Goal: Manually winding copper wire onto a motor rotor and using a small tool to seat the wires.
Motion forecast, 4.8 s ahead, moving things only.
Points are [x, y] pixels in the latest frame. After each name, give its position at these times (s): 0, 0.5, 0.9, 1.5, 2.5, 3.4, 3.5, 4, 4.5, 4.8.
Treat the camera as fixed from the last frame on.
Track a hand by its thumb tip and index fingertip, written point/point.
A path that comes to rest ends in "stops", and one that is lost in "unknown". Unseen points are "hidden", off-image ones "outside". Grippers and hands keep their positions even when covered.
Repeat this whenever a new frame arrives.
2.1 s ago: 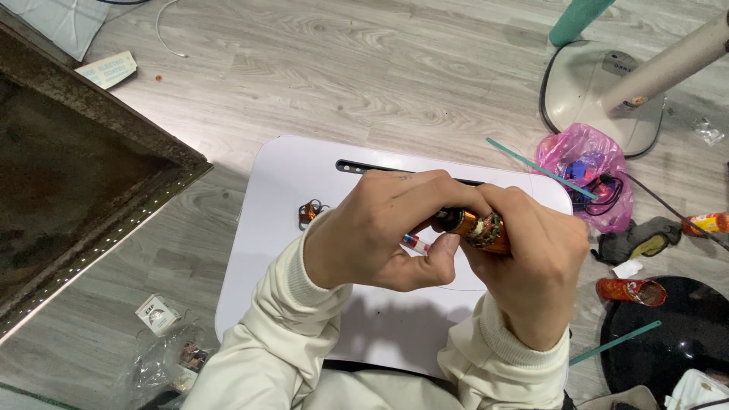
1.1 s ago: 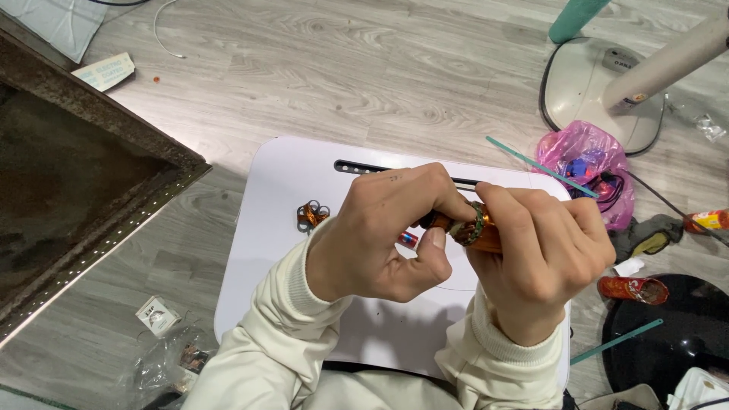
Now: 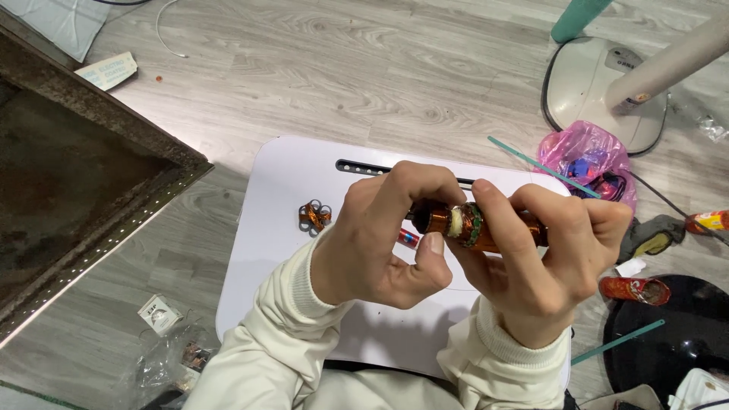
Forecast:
copper-wound motor rotor: [487, 229] [487, 233] [471, 225] [463, 227] [461, 206] [456, 203] [457, 203] [455, 201] stops
left hand: [432, 232]/[450, 196] [432, 233]/[460, 194] [463, 212]/[417, 221] [415, 195]/[394, 221] [426, 204]/[405, 217] [443, 195]/[407, 215] [447, 196]/[406, 216] [446, 185]/[401, 213] stops
right hand: [452, 220]/[480, 184] [486, 228]/[479, 193] [459, 208]/[465, 191] [450, 258]/[477, 194] [448, 232]/[455, 171] [451, 225]/[449, 176] [452, 225]/[448, 179] [448, 219]/[440, 178] [451, 215]/[440, 177] [452, 215]/[440, 176]

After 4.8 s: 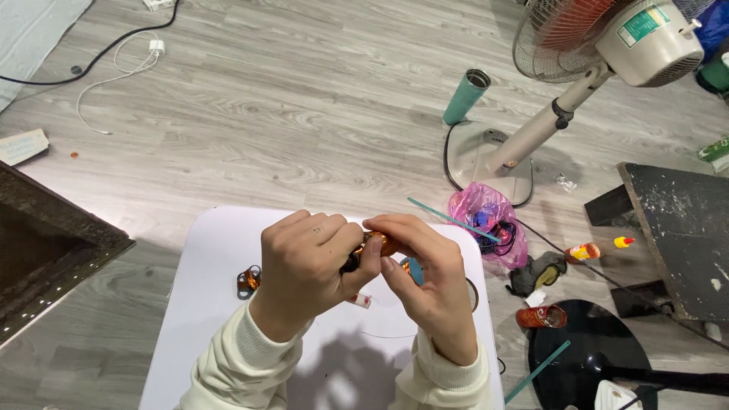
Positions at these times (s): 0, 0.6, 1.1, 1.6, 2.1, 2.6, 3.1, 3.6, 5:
copper-wound motor rotor: [379, 243] [383, 244] [385, 244] [388, 244] [392, 242] [397, 239] [402, 239] [388, 238] [365, 256]
left hand: [372, 231]/[341, 260] [375, 232]/[342, 260] [380, 234]/[344, 260] [383, 241]/[351, 260] [385, 246]/[351, 256] [391, 259]/[352, 254] [405, 269]/[356, 254] [397, 258]/[353, 249] [336, 222]/[318, 256]
right hand: [381, 256]/[368, 227] [383, 254]/[369, 227] [386, 254]/[374, 227] [388, 257]/[378, 228] [391, 255]/[387, 223] [395, 255]/[398, 221] [402, 257]/[406, 223] [388, 255]/[385, 219] [368, 279]/[355, 230]

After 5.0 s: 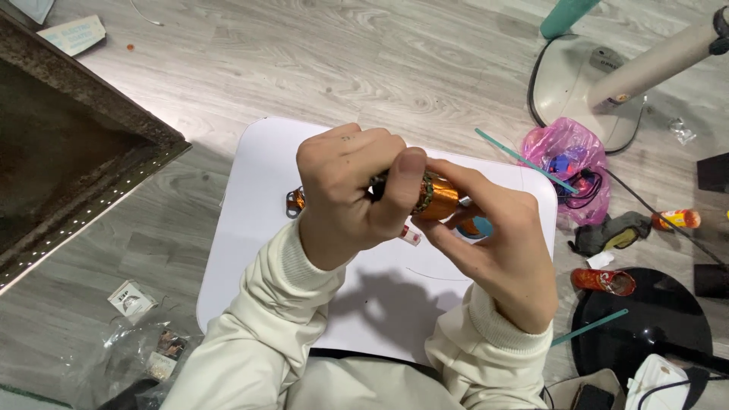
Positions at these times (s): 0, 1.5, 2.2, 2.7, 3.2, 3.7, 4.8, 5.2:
copper-wound motor rotor: [436, 196] [448, 177] [447, 186] [460, 199] [464, 179] [470, 180] [462, 191] [458, 190]
left hand: [412, 150]/[380, 189] [451, 201]/[462, 151] [445, 210]/[459, 166] [461, 229]/[481, 178] [484, 211]/[489, 149] [484, 214]/[496, 148] [477, 197]/[499, 178] [480, 201]/[494, 175]
right hand: [431, 221]/[425, 162] [491, 207]/[495, 182] [479, 209]/[492, 186] [500, 215]/[513, 199] [522, 211]/[548, 214] [499, 195]/[518, 204] [490, 212]/[515, 222] [484, 211]/[509, 224]

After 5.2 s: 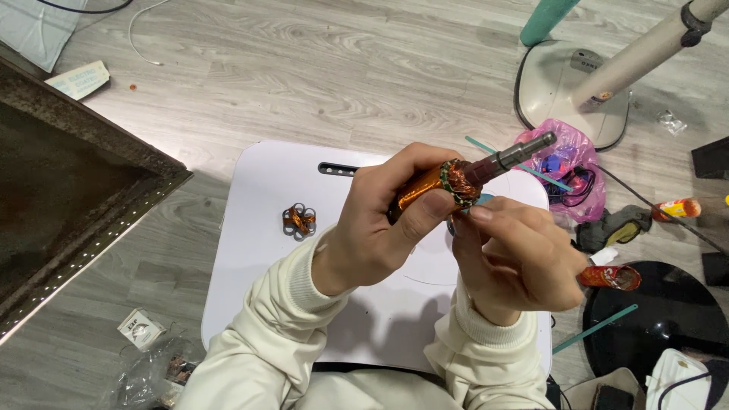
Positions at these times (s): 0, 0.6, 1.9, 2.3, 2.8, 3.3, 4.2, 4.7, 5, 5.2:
copper-wound motor rotor: [428, 189] [426, 188] [450, 189] [466, 191] [467, 185] [462, 188] [459, 165] [473, 170] [461, 181] [460, 179]
left hand: [447, 197]/[462, 174] [448, 196]/[459, 168] [460, 210]/[476, 147] [475, 206]/[481, 151] [468, 191]/[479, 147] [458, 197]/[475, 157] [457, 167]/[469, 148] [473, 199]/[483, 172] [476, 199]/[463, 170] [476, 198]/[460, 162]
right hand: [460, 209]/[483, 218] [464, 205]/[482, 212] [491, 210]/[504, 212] [500, 215]/[518, 210] [492, 204]/[513, 200] [573, 172]/[541, 165] [467, 172]/[474, 176] [460, 143]/[445, 153] [429, 170]/[420, 152] [433, 184]/[433, 177]

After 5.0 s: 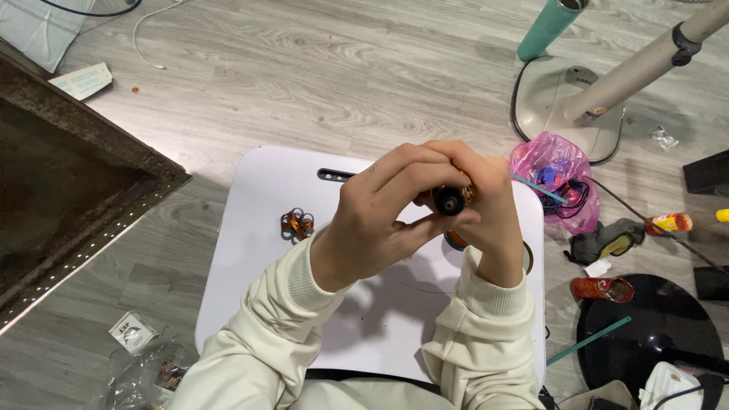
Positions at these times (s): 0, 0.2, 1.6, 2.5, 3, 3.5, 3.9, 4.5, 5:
copper-wound motor rotor: [458, 191] [457, 189] [441, 228] [493, 194] [514, 224] [505, 214] [484, 183] [489, 201] [478, 198]
left hand: [473, 209]/[460, 181] [473, 209]/[458, 174] [443, 247]/[481, 224] [448, 214]/[439, 173] [470, 256]/[424, 236] [449, 206]/[418, 227] [438, 181]/[421, 172] [425, 211]/[439, 186] [411, 209]/[415, 189]
right hand: [427, 180]/[418, 162] [431, 194]/[431, 186] [410, 258]/[399, 238] [461, 156]/[479, 165] [502, 165]/[510, 176] [515, 147]/[529, 161] [439, 187]/[462, 153] [484, 167]/[479, 150] [433, 204]/[474, 155]

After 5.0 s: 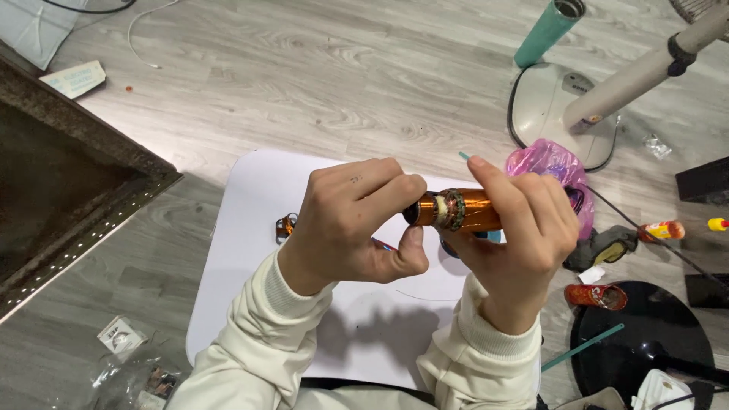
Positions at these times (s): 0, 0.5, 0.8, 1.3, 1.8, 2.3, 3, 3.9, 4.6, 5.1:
copper-wound motor rotor: [478, 210] [483, 213] [476, 211] [486, 219] [493, 219] [493, 219] [490, 213] [486, 213] [478, 213] [476, 202]
left hand: [411, 221]/[414, 200] [414, 224]/[420, 202] [414, 217]/[418, 196] [418, 221]/[444, 198] [430, 229]/[459, 194] [431, 224]/[454, 199] [433, 215]/[453, 190] [425, 215]/[449, 191] [421, 218]/[429, 199] [423, 206]/[436, 186]
right hand: [433, 215]/[474, 165] [442, 221]/[483, 168] [456, 190]/[483, 173] [499, 189]/[504, 170] [495, 191]/[484, 174] [477, 190]/[480, 177] [481, 181]/[481, 174] [484, 185]/[487, 169] [460, 163]/[489, 168] [491, 161]/[486, 162]

